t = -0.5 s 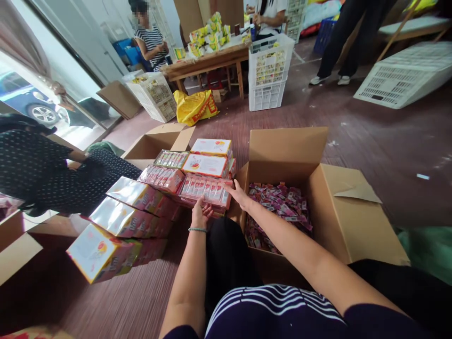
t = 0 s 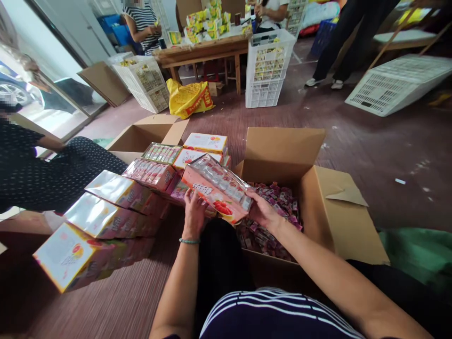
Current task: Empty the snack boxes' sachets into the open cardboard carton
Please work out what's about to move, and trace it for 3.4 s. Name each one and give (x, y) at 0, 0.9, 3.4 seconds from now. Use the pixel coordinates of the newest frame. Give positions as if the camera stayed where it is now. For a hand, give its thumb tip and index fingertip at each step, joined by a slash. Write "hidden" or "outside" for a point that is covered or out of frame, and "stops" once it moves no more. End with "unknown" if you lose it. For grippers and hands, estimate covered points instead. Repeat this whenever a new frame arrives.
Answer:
peach-colored grapefruit snack box: (218, 188) (286, 190) (284, 177)
left hand: (199, 192)/(196, 192) (272, 178)/(277, 179) (260, 165)/(273, 169)
right hand: (243, 194)/(239, 192) (303, 185)/(288, 183) (312, 176)/(308, 184)

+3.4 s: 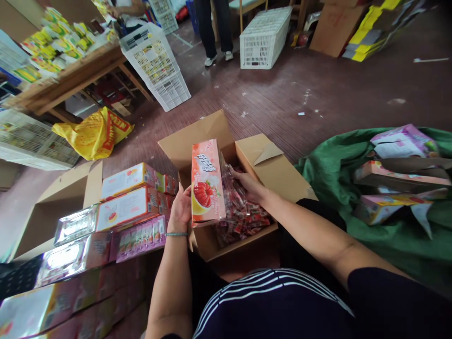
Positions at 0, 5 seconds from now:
purple passion fruit snack box: (139, 239) (219, 202)
left hand: (183, 185)/(198, 180) (210, 201)/(214, 195)
right hand: (227, 171)/(227, 180) (223, 188)/(224, 186)

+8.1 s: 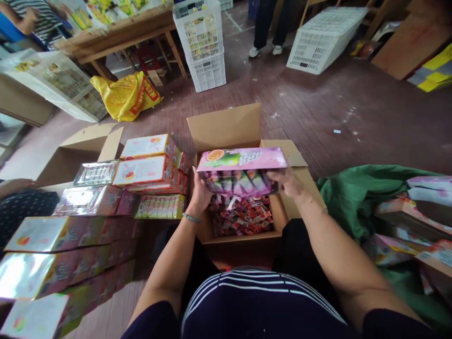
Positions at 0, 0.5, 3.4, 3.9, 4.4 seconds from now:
lime-green and pink snack box: (160, 206) (160, 206) hidden (164, 217) (143, 231)
left hand: (189, 165)/(211, 160) (189, 164)/(202, 156) unknown

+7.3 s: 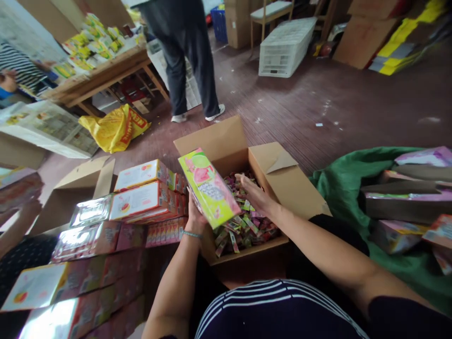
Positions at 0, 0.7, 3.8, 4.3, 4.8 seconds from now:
lime-green and pink snack box: (209, 187) (229, 183) hidden hidden hidden
pink and yellow snack box: (166, 232) (166, 232) hidden (171, 257) (186, 212)
right hand: (241, 180)/(233, 182) (246, 184)/(251, 150) unknown

